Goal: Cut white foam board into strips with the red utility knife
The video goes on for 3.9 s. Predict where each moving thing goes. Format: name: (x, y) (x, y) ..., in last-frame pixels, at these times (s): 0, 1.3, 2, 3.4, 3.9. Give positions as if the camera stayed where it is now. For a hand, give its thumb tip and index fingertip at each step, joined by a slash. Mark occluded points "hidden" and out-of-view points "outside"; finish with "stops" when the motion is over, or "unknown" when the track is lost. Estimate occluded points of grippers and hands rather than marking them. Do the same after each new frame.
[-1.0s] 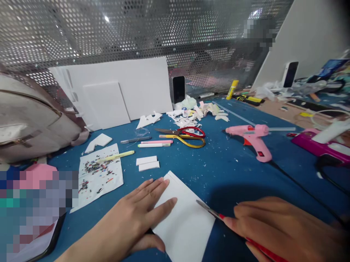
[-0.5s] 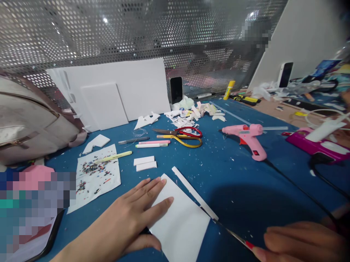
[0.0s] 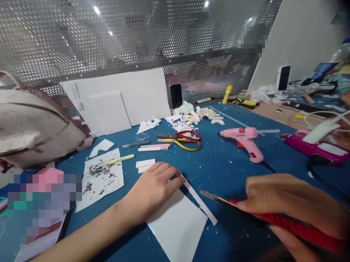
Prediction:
red utility knife: (268, 217) (152, 144) (152, 154) (163, 138) (179, 143)
white foam strip: (199, 200) (134, 170) (135, 172) (144, 170) (164, 164)
left hand: (179, 184)/(185, 183) (137, 183)/(139, 180) (137, 186)/(139, 184) (144, 185)/(142, 185) (149, 183)/(154, 181)
right hand: (258, 208)/(243, 206) (135, 154)/(140, 156) (138, 168)/(140, 168) (144, 150)/(148, 152) (172, 150)/(178, 153)

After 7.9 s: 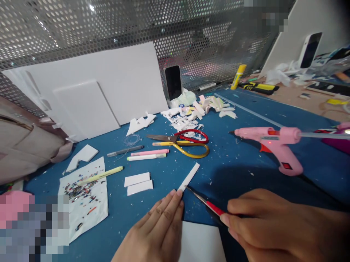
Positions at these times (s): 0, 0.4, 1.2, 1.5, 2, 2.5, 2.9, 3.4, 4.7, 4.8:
red utility knife: hidden (241, 228) outside (193, 254) (168, 242) (165, 242) (165, 229) (171, 199) (180, 214) (179, 220)
white foam strip: (187, 180) (197, 190) (155, 218) (139, 239) (130, 241) (129, 250) (139, 226) (144, 197) (140, 206) (138, 212)
short white foam piece: hidden hidden hidden hidden hidden (122, 254) (102, 246) (65, 223) outside outside
left hand: (183, 240)/(185, 205) (180, 219)/(194, 205) (131, 216)/(143, 217) (126, 241)/(130, 244) (132, 258)/(130, 251) outside/(136, 253) (109, 246)/(111, 241) (75, 228)/(81, 215) outside outside

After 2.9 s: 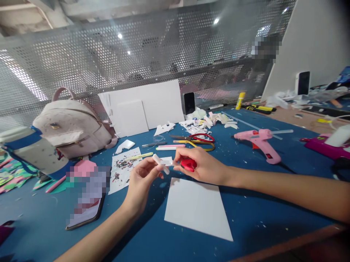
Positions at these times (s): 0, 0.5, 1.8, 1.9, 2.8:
red utility knife: (188, 164) (190, 157) (196, 157) (195, 158) (191, 176)
white foam strip: (175, 163) (175, 156) (176, 153) (176, 154) (172, 173)
short white foam piece: (161, 164) (145, 153) (144, 160) (147, 161) (163, 173)
left hand: (164, 163)/(163, 164) (150, 155)/(149, 154) (147, 158)/(145, 159) (153, 161)/(148, 165) (173, 172)/(168, 182)
right hand: (176, 168)/(178, 166) (185, 160)/(180, 158) (188, 155)/(184, 155) (187, 157)/(184, 157) (190, 176)/(180, 173)

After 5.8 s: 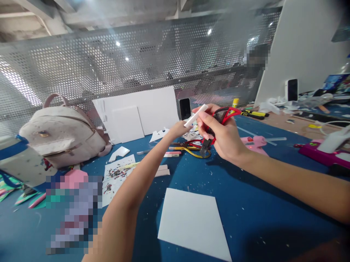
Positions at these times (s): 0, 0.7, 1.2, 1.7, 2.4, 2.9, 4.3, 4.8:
red utility knife: (218, 125) (218, 126) (215, 126) (211, 130) (181, 171) (165, 154) (189, 129) (189, 129)
white foam strip: (195, 116) (194, 117) (191, 121) (188, 126) (173, 163) (165, 183) stops
short white foam piece: hidden hidden hidden hidden (128, 129) (137, 162) hidden hidden
right hand: (199, 111)/(197, 114) (198, 113)/(196, 115) (194, 117)/(194, 121) (191, 121)/(190, 126) (175, 169)/(168, 171) (155, 159)/(147, 153) (191, 131)/(192, 128) (191, 132)/(192, 129)

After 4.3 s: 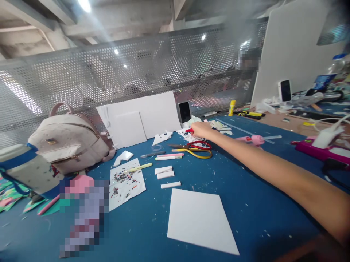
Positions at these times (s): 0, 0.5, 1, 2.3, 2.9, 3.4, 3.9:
red utility knife: (190, 131) (190, 131) (189, 128) (183, 122) (184, 120) (182, 124) (186, 129)
right hand: (192, 133)/(193, 130) (192, 134)/(193, 131) (190, 133)/(191, 129) (179, 128)/(179, 128) (179, 130)/(179, 129) (179, 130)/(182, 132) (183, 132)/(184, 128)

